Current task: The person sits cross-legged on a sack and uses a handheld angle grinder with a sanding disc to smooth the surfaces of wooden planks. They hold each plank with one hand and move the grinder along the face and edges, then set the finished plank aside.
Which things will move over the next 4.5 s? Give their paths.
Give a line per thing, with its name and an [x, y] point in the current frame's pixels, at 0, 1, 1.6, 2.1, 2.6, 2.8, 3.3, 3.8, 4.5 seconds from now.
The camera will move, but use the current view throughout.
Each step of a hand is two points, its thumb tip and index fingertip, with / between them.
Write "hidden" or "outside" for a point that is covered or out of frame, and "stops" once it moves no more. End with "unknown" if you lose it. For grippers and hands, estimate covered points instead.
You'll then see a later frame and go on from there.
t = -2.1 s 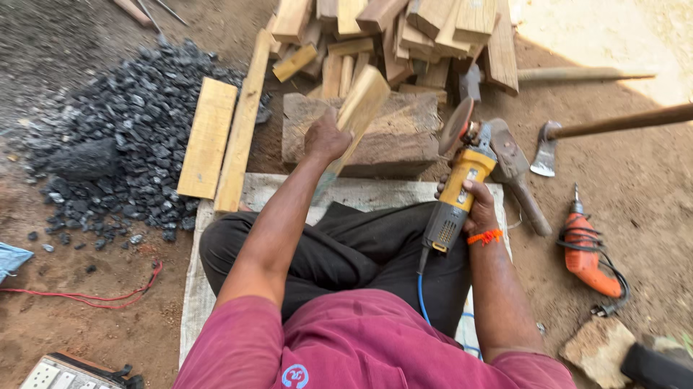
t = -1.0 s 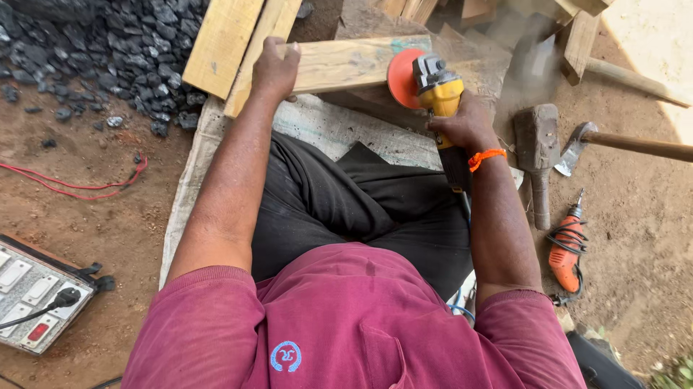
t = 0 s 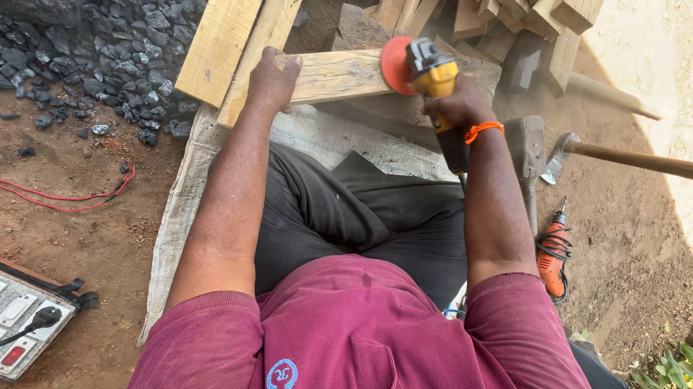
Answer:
yellow angle grinder with orange disc: [440, 93] [466, 115] [426, 108] [392, 81] [446, 83] [441, 85] [454, 73] [469, 102] [456, 94]
left hand: [298, 58]/[282, 57] [293, 51]/[278, 52] [286, 45]/[285, 55] stops
right hand: [425, 111]/[436, 88] [450, 126]/[455, 108] [415, 128]/[424, 96] [383, 105]/[391, 73] [432, 103]/[440, 85] [427, 106]/[437, 86] [441, 94]/[450, 77] [455, 118]/[465, 100] [441, 110]/[448, 88]

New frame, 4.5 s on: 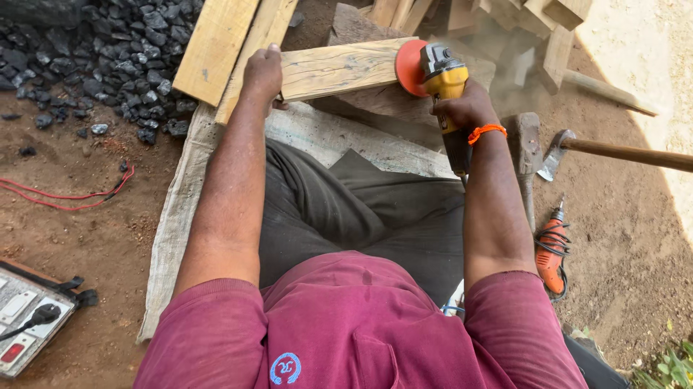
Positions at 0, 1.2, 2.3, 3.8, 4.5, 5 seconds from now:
yellow angle grinder with orange disc: [448, 93] [396, 103] [407, 106] [423, 87] [480, 96] [500, 141]
short pale wooden plank: [349, 68] [355, 65] [351, 68] [346, 67] [349, 62] [376, 73]
left hand: [274, 45]/[279, 57] [243, 24]/[289, 58] [276, 47]/[279, 58] [271, 44]/[273, 57] [293, 51]/[289, 63] [319, 80]/[310, 60]
right hand: [433, 109]/[441, 87] [387, 127]/[395, 89] [396, 128]/[415, 95] [413, 106]/[423, 80] [466, 108]/[470, 92] [482, 152]/[498, 122]

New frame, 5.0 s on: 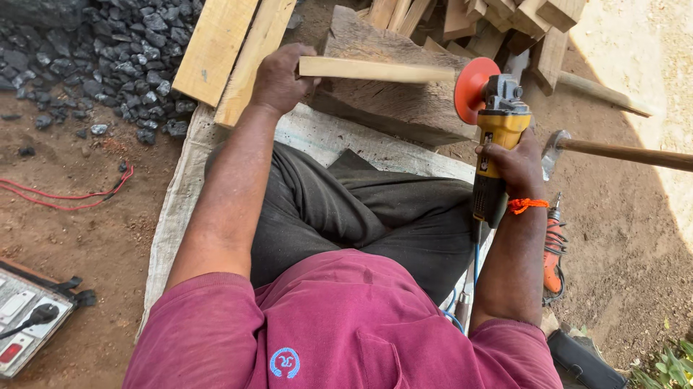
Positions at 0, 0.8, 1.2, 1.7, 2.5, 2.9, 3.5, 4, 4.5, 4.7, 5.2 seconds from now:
yellow angle grinder with orange disc: [499, 137] [384, 84] [439, 84] [472, 122] [395, 108] [432, 117] [511, 134] [474, 123] [419, 95] [441, 97] [436, 88]
short pale wooden plank: [377, 70] [396, 55] [373, 56] [382, 70] [378, 66] [374, 71] [378, 73] [371, 67] [366, 63] [364, 64] [369, 62]
left hand: [320, 78]/[312, 57] [317, 71]/[314, 48] [318, 73]/[311, 48] [307, 76]/[316, 52] [305, 71]/[314, 49] [308, 78]/[314, 52] [304, 65]/[315, 34] [282, 42]/[286, 44] [292, 54]/[293, 41] [300, 65]/[296, 44] [303, 59]/[298, 42]
right hand: [482, 148]/[498, 119] [372, 112]/[385, 73] [422, 107]/[429, 74] [456, 140]/[463, 107] [383, 135]/[400, 96] [417, 137]/[432, 102] [493, 144]/[503, 121] [459, 139]/[472, 115] [406, 119]/[419, 91] [423, 115]/[434, 93] [416, 108]/[430, 85]

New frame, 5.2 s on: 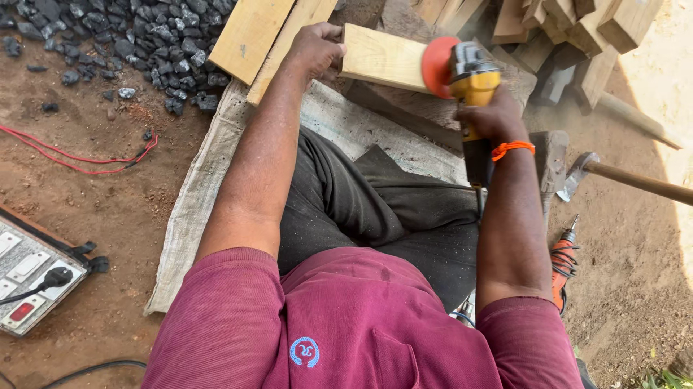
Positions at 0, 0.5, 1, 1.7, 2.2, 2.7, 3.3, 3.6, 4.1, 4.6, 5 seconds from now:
yellow angle grinder with orange disc: [476, 99] [447, 89] [425, 74] [518, 125] [514, 124] [440, 87] [434, 90] [455, 121] [456, 114] [451, 87] [466, 94]
short pale wooden plank: [412, 63] [411, 58] [411, 58] [414, 69] [429, 76] stops
left hand: [343, 50]/[340, 30] [447, 99]/[436, 119] [437, 78]/[439, 81] [404, 37]/[381, 29] [423, 75]/[409, 83] [442, 86]/[442, 96] [438, 88]/[440, 96] [459, 116]/[456, 128] [462, 112]/[458, 120] [455, 82]/[453, 94] [469, 93]/[466, 107]
right hand: [454, 117]/[471, 95] [429, 102]/[450, 78] [412, 96]/[429, 61] [498, 137]/[511, 114] [496, 138]/[509, 120] [426, 100]/[449, 74] [418, 102]/[432, 71] [440, 128]/[460, 103] [440, 128]/[454, 101] [440, 97]/[453, 79] [453, 106]/[460, 93]

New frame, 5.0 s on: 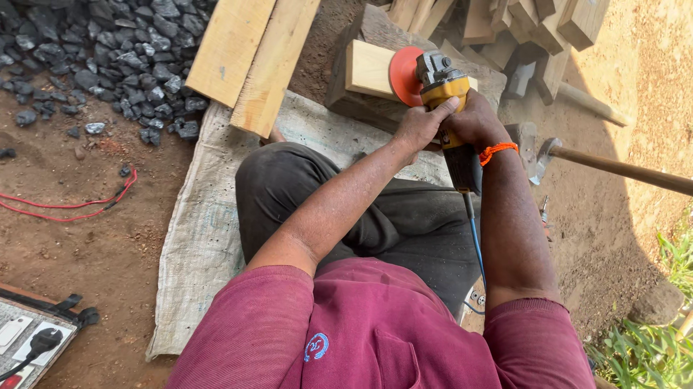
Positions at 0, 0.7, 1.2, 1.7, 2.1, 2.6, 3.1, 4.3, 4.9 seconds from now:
yellow angle grinder with orange disc: [449, 104] [504, 152] [456, 116] [495, 124] [506, 134] [508, 157] [454, 135] [537, 171] [457, 120]
left hand: [453, 104]/[450, 116] [512, 149]/[500, 163] [466, 118]/[457, 127] [504, 120]/[492, 140] [519, 128]/[504, 144] [516, 155]/[502, 167] [457, 141]/[449, 150] [353, 65]/[324, 37] [354, 90]/[344, 59]
right hand: [438, 116]/[443, 102] [492, 157]/[499, 145] [449, 138]/[465, 111] [482, 142]/[487, 124] [496, 142]/[499, 130] [494, 167]/[501, 152] [438, 157]/[462, 131] [516, 179]/[537, 161] [442, 138]/[463, 103]

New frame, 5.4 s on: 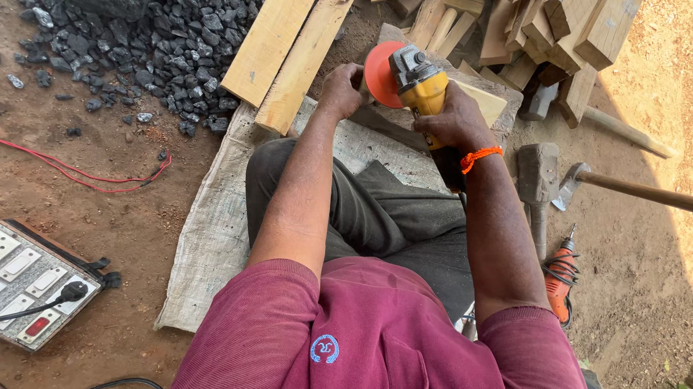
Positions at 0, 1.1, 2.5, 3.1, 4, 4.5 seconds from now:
yellow angle grinder with orange disc: [429, 106] [484, 132] [539, 168] [465, 126] [498, 136] [549, 165]
short pale wooden plank: [439, 94] [429, 94] [442, 107] [434, 101] [437, 104] [442, 110]
left hand: [373, 96]/[365, 73] [373, 101]/[366, 73] [378, 109]/[377, 79] stops
right hand: [416, 127]/[437, 91] [468, 147]/[482, 124] [520, 177]/[538, 161] [453, 147]/[464, 120] [482, 155]/[492, 131] [532, 176]/[540, 163]

